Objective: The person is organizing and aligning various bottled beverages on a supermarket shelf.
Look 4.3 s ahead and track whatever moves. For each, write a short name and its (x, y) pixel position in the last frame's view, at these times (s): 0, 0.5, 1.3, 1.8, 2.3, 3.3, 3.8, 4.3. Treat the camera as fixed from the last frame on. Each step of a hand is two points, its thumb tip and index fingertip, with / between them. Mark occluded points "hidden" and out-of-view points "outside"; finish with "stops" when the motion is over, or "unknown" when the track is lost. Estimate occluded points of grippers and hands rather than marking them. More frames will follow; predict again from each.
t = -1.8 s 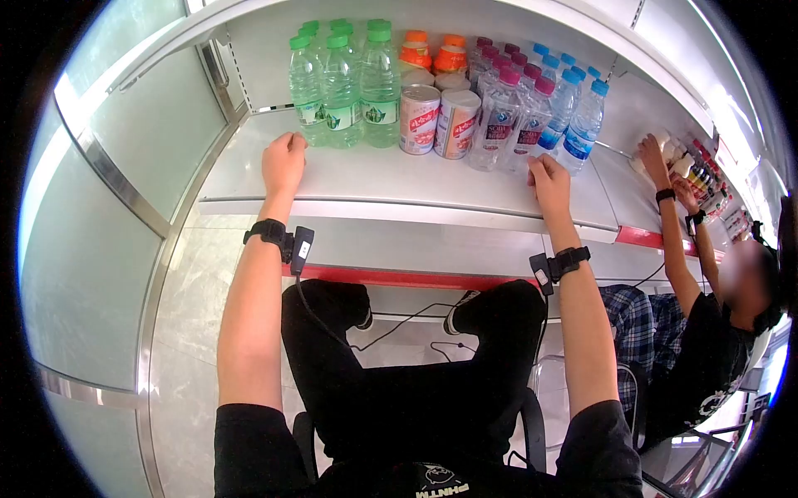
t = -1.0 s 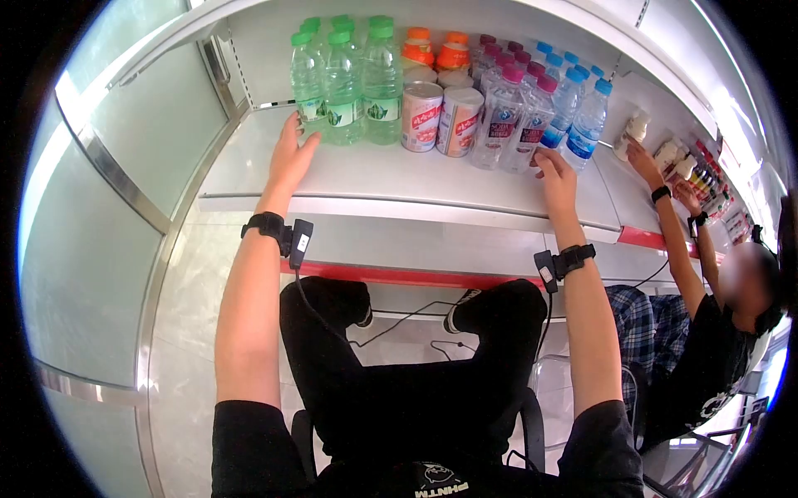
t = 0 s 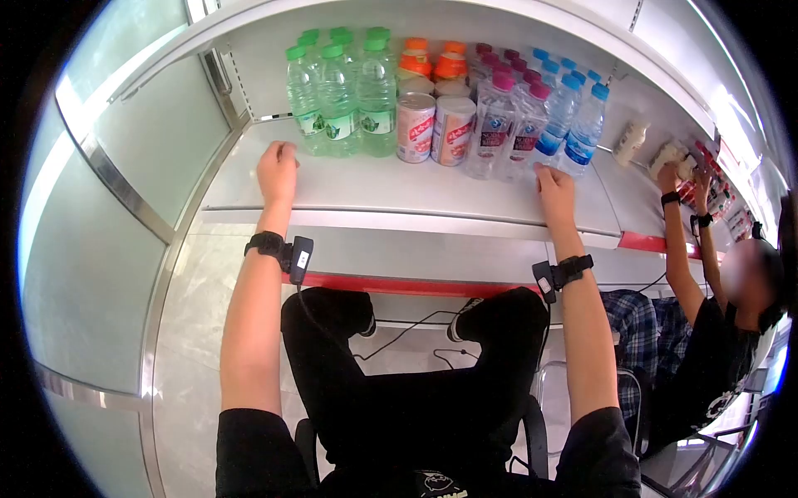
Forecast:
small pink-capped water bottle: (524, 134) (524, 134) (528, 131) (528, 132) (530, 137) (412, 138) (336, 146) (261, 98)
left hand: (287, 141)/(290, 145) (359, 151)/(349, 159) (485, 162)/(473, 155) (433, 172)/(430, 170) (420, 172)/(411, 175) (431, 168)/(402, 150) (361, 179)/(325, 164) (279, 119)/(267, 115)
right hand: (538, 161)/(538, 183) (532, 158)/(535, 172) (524, 161)/(536, 151) (530, 160)/(541, 153) (518, 168)/(540, 141) (429, 190)/(445, 152) (490, 163)/(516, 142) (493, 165)/(525, 143)

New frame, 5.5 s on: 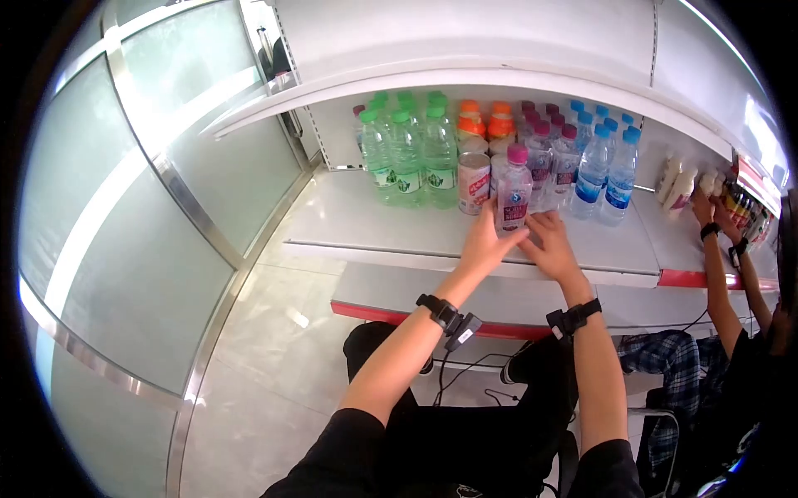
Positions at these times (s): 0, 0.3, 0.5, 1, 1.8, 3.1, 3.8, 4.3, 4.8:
small pink-capped water bottle: (512, 193) (445, 191) (354, 194) (345, 166) (338, 139) (345, 136) stops
small pink-capped water bottle: (539, 162) (539, 162) (539, 162) (539, 162) (539, 162) (540, 193) (333, 182) (354, 146) (361, 142)
left hand: (525, 228)/(497, 188) (469, 226)/(443, 201) (383, 214)/(362, 197) (335, 161)/(331, 158) (345, 167)/(336, 158) (370, 201)/(355, 188) (354, 200)/(328, 186) (371, 177)/(354, 167) (364, 194)/(356, 176)
right hand: (518, 239)/(522, 210) (527, 235)/(525, 217) (528, 236)/(526, 222) (531, 235)/(532, 225) (527, 235)/(527, 223) (529, 151)/(535, 137) (525, 202)/(530, 194) (530, 234)/(544, 224) (535, 229)/(548, 214)

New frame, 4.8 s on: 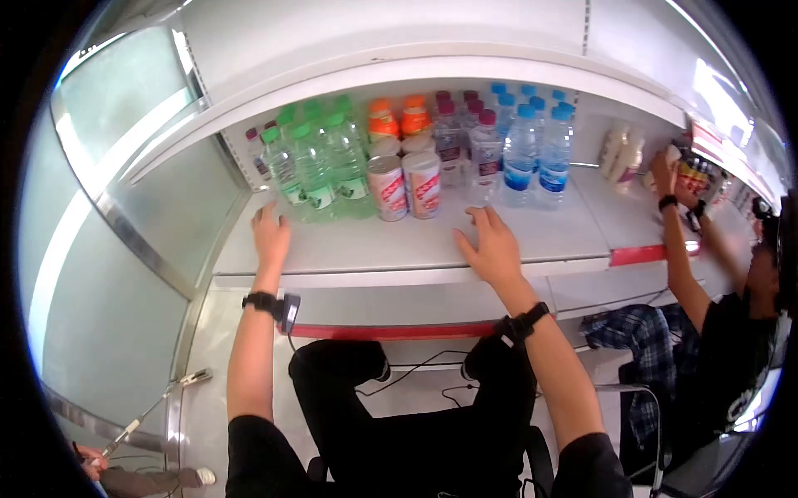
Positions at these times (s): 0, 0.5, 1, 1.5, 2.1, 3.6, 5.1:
small pink-capped water bottle: (485, 157) (482, 166) (353, 226) (244, 198) (261, 170) stops
small pink-capped water bottle: (473, 129) (473, 129) (473, 129) (473, 129) (473, 129) (451, 204) (250, 197)
left hand: (282, 215)/(273, 198) (281, 220)/(276, 213) (366, 253)/(331, 224) (266, 203)/(238, 202) (271, 191)/(254, 178) (314, 241)/(308, 232) (246, 180)/(231, 171)
right hand: (457, 230)/(471, 211) (474, 133)/(485, 110) (337, 215)/(352, 183) (473, 202)/(474, 194) (466, 203)/(467, 195) (465, 163)/(468, 157) (480, 220)/(482, 203)

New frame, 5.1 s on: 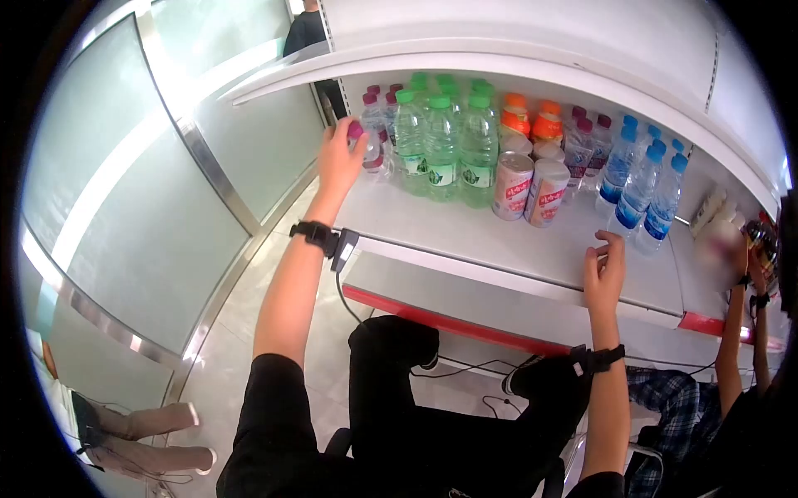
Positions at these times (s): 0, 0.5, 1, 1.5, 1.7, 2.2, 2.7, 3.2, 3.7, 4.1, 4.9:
small pink-capped water bottle: (367, 152) (385, 140) (386, 137) (392, 142) stops
small pink-capped water bottle: (576, 158) (576, 158) (576, 158) (576, 158) (576, 158) (577, 154) (588, 213) (416, 191) (366, 151) (367, 147) (368, 145)
left hand: (366, 133)/(352, 119) (384, 130)/(369, 134) (392, 154)/(371, 138) (390, 169)/(380, 149) (382, 196)/(378, 178) (387, 208)/(381, 197) (390, 210)/(374, 197) (423, 204)/(398, 189) (365, 156)/(353, 159) (371, 163)/(367, 153) (351, 118)/(371, 119)
right hand: (592, 248)/(599, 232) (588, 252)/(592, 237) (585, 255)/(590, 238) (587, 252)/(594, 237) (584, 251)/(593, 236) (577, 140)/(582, 112) (595, 189)/(600, 172) (509, 218)/(504, 183) (573, 248)/(578, 230) (573, 249)/(580, 231) (566, 251)/(575, 233)

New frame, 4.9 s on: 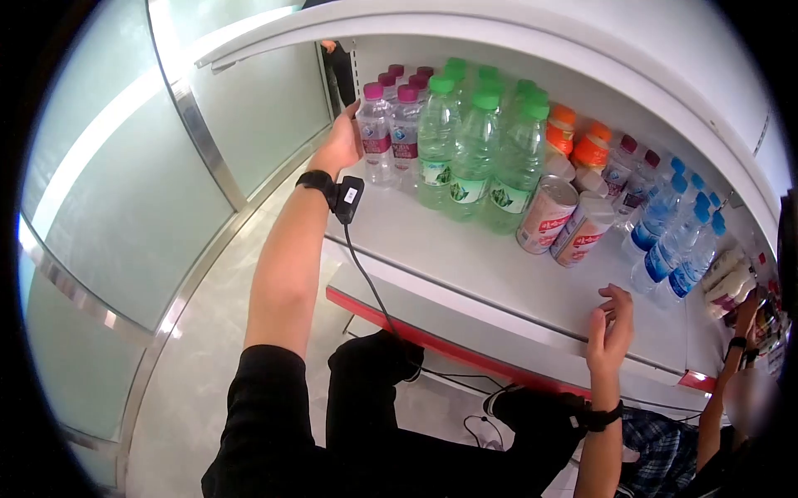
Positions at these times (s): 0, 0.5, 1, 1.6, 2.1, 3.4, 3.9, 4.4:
left hand: (360, 100)/(384, 105) (356, 90)/(386, 102) (414, 158)/(363, 106) (417, 160)/(346, 118) (409, 167)/(345, 129) (412, 187)/(401, 171) (402, 187)/(393, 195) (405, 193)/(391, 201)
right hand: (597, 304)/(609, 283) (597, 304)/(609, 281) (602, 303)/(612, 282) (600, 298)/(613, 279) (603, 300)/(616, 281) (602, 302)/(620, 283) (598, 299)/(613, 281) (631, 172)/(635, 138)

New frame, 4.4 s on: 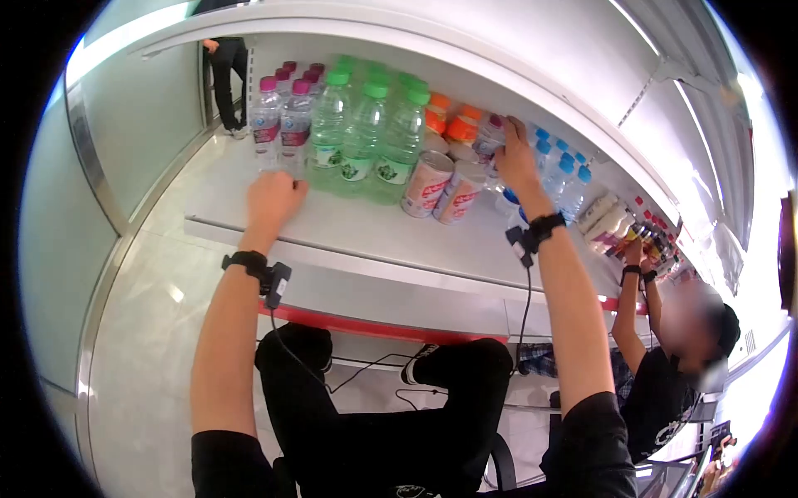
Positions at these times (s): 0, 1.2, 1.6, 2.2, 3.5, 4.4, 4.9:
small pink-capped water bottle: (487, 143) (512, 223) (432, 209) (272, 148) (257, 138) (256, 137) (236, 140)
left hand: (300, 178)/(286, 189) (291, 157)/(281, 171) (434, 243)/(411, 196) (286, 172)/(260, 149) (274, 167)/(243, 135) (273, 168)/(251, 145) (257, 170)/(234, 153)
right hand: (500, 141)/(504, 115) (524, 204)/(556, 173) (448, 185)/(482, 143) (469, 229)/(476, 211) (468, 230)/(467, 217) stops

